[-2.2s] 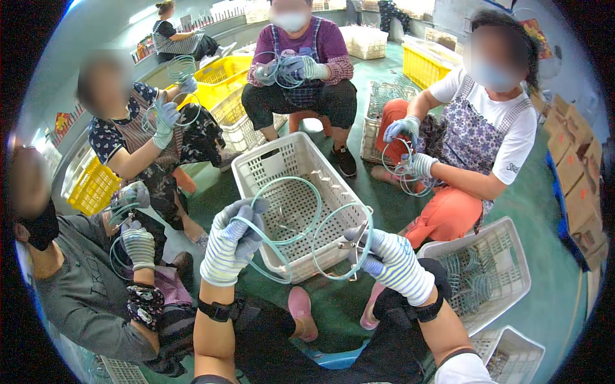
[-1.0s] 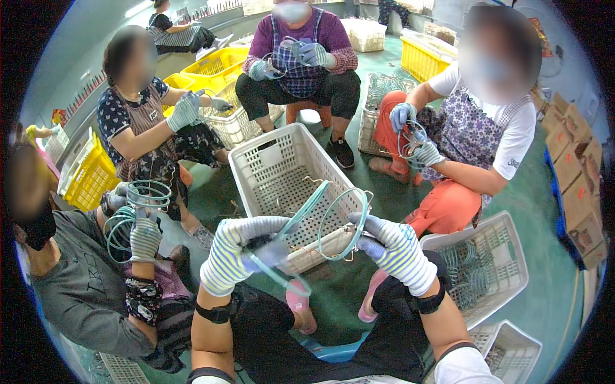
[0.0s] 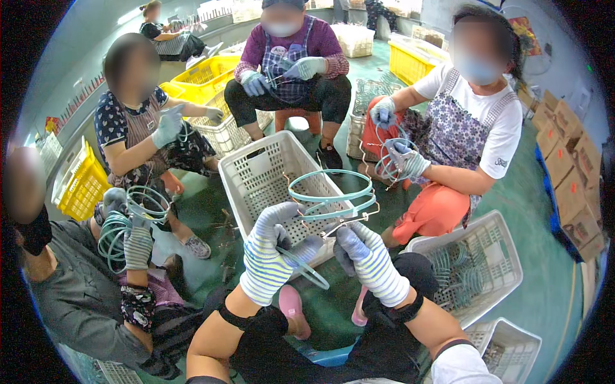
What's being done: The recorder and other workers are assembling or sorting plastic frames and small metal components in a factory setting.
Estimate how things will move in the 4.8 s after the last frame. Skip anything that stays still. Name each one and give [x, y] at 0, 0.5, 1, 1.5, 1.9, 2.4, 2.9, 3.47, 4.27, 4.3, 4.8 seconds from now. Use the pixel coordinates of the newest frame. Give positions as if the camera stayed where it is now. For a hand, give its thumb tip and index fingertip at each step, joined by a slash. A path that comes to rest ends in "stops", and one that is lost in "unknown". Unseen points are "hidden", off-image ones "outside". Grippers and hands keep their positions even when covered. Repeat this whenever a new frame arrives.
metal frame with teal rings: [332, 198] [318, 216] [318, 216] [335, 213] [372, 201] [387, 192] [320, 231] [327, 227] [336, 219] [336, 218] [315, 225]
teal plastic ring: [303, 268] [280, 265] [299, 265] [295, 267] [297, 265] [325, 223] [263, 190] [293, 206] [297, 201] [299, 201] [308, 209]
left hand: [315, 243]/[300, 214] [281, 219]/[262, 186] [298, 236]/[297, 215] [310, 244]/[291, 201] [298, 232]/[290, 203] [294, 229]/[302, 225] [233, 201]/[242, 190] [273, 245]/[276, 225] [249, 256]/[253, 203] [261, 259]/[260, 205] [273, 222]/[270, 186]
right hand: [342, 228]/[336, 241] [340, 238]/[327, 260] [342, 234]/[322, 254] [361, 230]/[333, 254] [361, 232]/[338, 246] [366, 217]/[355, 219] [339, 252]/[334, 234] [343, 246]/[343, 238] [361, 229]/[346, 237] [360, 228]/[348, 238] [349, 246]/[329, 267]

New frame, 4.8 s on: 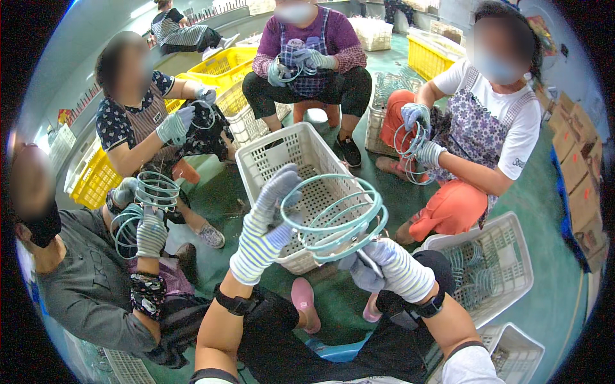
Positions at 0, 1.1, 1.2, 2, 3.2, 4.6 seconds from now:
metal frame with teal rings: [335, 218] [427, 175] [426, 175] [427, 190] [346, 184] [364, 185]
bunch of teal plastic rings: hidden [293, 223] [293, 223] [287, 221] [309, 164] [286, 157]
left hand: [293, 214]/[291, 177] [312, 192]/[311, 200] [312, 196]/[312, 204] [294, 229]/[293, 228] [318, 202]/[319, 191] [256, 157]/[261, 139]
right hand: [369, 240]/[347, 261] [452, 198]/[423, 195] [452, 198]/[424, 196] [438, 198]/[420, 208] [347, 212]/[349, 220] [368, 211]/[366, 200]

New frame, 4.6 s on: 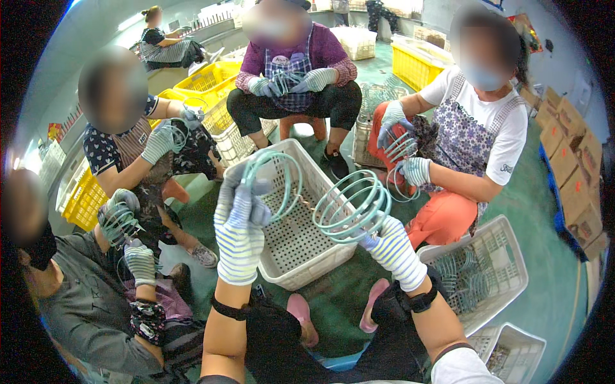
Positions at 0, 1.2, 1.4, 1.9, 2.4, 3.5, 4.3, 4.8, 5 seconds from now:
metal frame with teal rings: [353, 206] [397, 203] [407, 207] [428, 195] [408, 188] [397, 194] [404, 190] stops
bunch of teal plastic rings: [273, 186] [339, 207] [348, 200] [298, 157] [275, 182] [324, 219] [330, 207] [335, 201] [337, 207]
left hand: [243, 187]/[247, 167] [299, 187]/[309, 185] [308, 176]/[316, 173] [272, 170]/[275, 163] [275, 192]/[279, 182] [304, 207]/[302, 201] [303, 203]/[298, 181] [321, 229]/[323, 208] [321, 243]/[326, 230]
right hand: [358, 232]/[355, 221] [364, 210]/[359, 196] [371, 208]/[367, 195] [389, 199]/[384, 190] [373, 211]/[370, 211] [362, 222]/[345, 216] [366, 205]/[353, 209] [372, 198]/[357, 201] [377, 197]/[362, 199]

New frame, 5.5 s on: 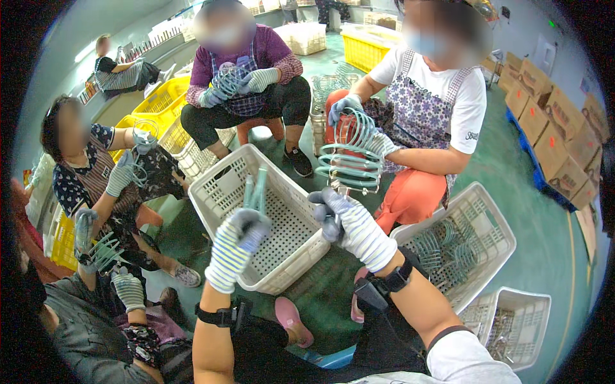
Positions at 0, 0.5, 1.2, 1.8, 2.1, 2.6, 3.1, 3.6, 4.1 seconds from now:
metal frame with teal rings: [350, 168] [292, 215] [295, 219] [298, 214] [295, 222] [310, 200] [301, 205] [297, 210] [304, 189]
bunch of teal plastic rings: [256, 192] [231, 198] [246, 200] [240, 205] [241, 214] [258, 200] [248, 197] [249, 196] [239, 211]
left hand: [266, 228]/[263, 223] [214, 215]/[216, 209] [240, 230]/[237, 225] [241, 244]/[238, 229] [244, 261]/[232, 246] [251, 238]/[252, 216] [256, 228]/[259, 215] [253, 226]/[254, 218] [211, 211]/[214, 189]
right hand: [332, 191]/[317, 198] [317, 232]/[316, 212] [318, 240]/[319, 234] [321, 233]/[322, 226] [318, 241]/[318, 232] [327, 222]/[325, 220] [329, 225]/[316, 248] [322, 232]/[311, 250] [327, 226]/[311, 246]

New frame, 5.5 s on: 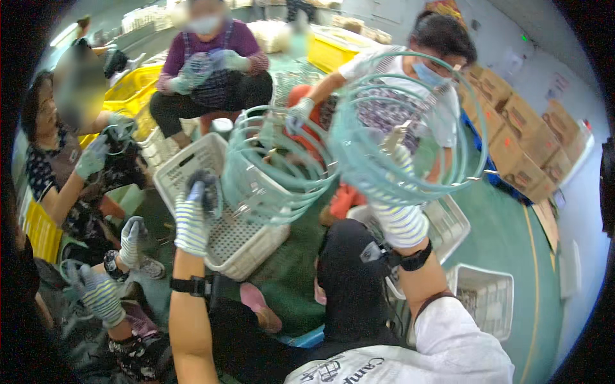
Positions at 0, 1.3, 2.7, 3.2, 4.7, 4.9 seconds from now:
metal frame with teal rings: [279, 168] hidden [266, 164] [263, 181] [303, 150] [315, 140]
bunch of teal plastic rings: [211, 195] [192, 184] [205, 181] [219, 173] [242, 185] [251, 184]
metal frame with teal rings: [406, 132] [411, 232] hidden hidden hidden hidden
left hand: [201, 182]/[202, 171] [199, 175]/[201, 168] [197, 182]/[196, 168] [228, 197]/[228, 189] [214, 176]/[227, 164] [198, 174]/[209, 167]
right hand: [361, 167]/[345, 144] [413, 249]/[411, 249] [271, 195]/[260, 186] [271, 213]/[271, 223] [279, 178]/[274, 173] [291, 169]/[284, 169]

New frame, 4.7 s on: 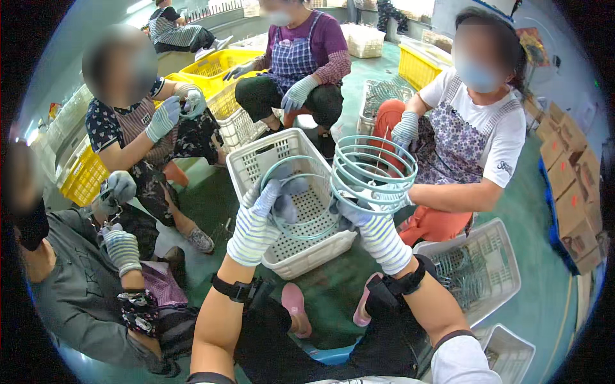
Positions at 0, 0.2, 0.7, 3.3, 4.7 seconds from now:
metal frame with teal rings: [373, 176] [388, 168] [407, 152] [329, 190] [443, 282]
bunch of teal plastic rings: [303, 199] [313, 198] [333, 181] [228, 213] hidden
left hand: [275, 185]/[292, 175] [261, 176]/[274, 171] [307, 180]/[314, 175] [258, 197]/[259, 183] [244, 180]/[251, 173]
right hand: [342, 200]/[338, 193] [357, 192]/[350, 190] [377, 179]/[372, 177] [342, 222]/[337, 234] [438, 285]/[437, 287]

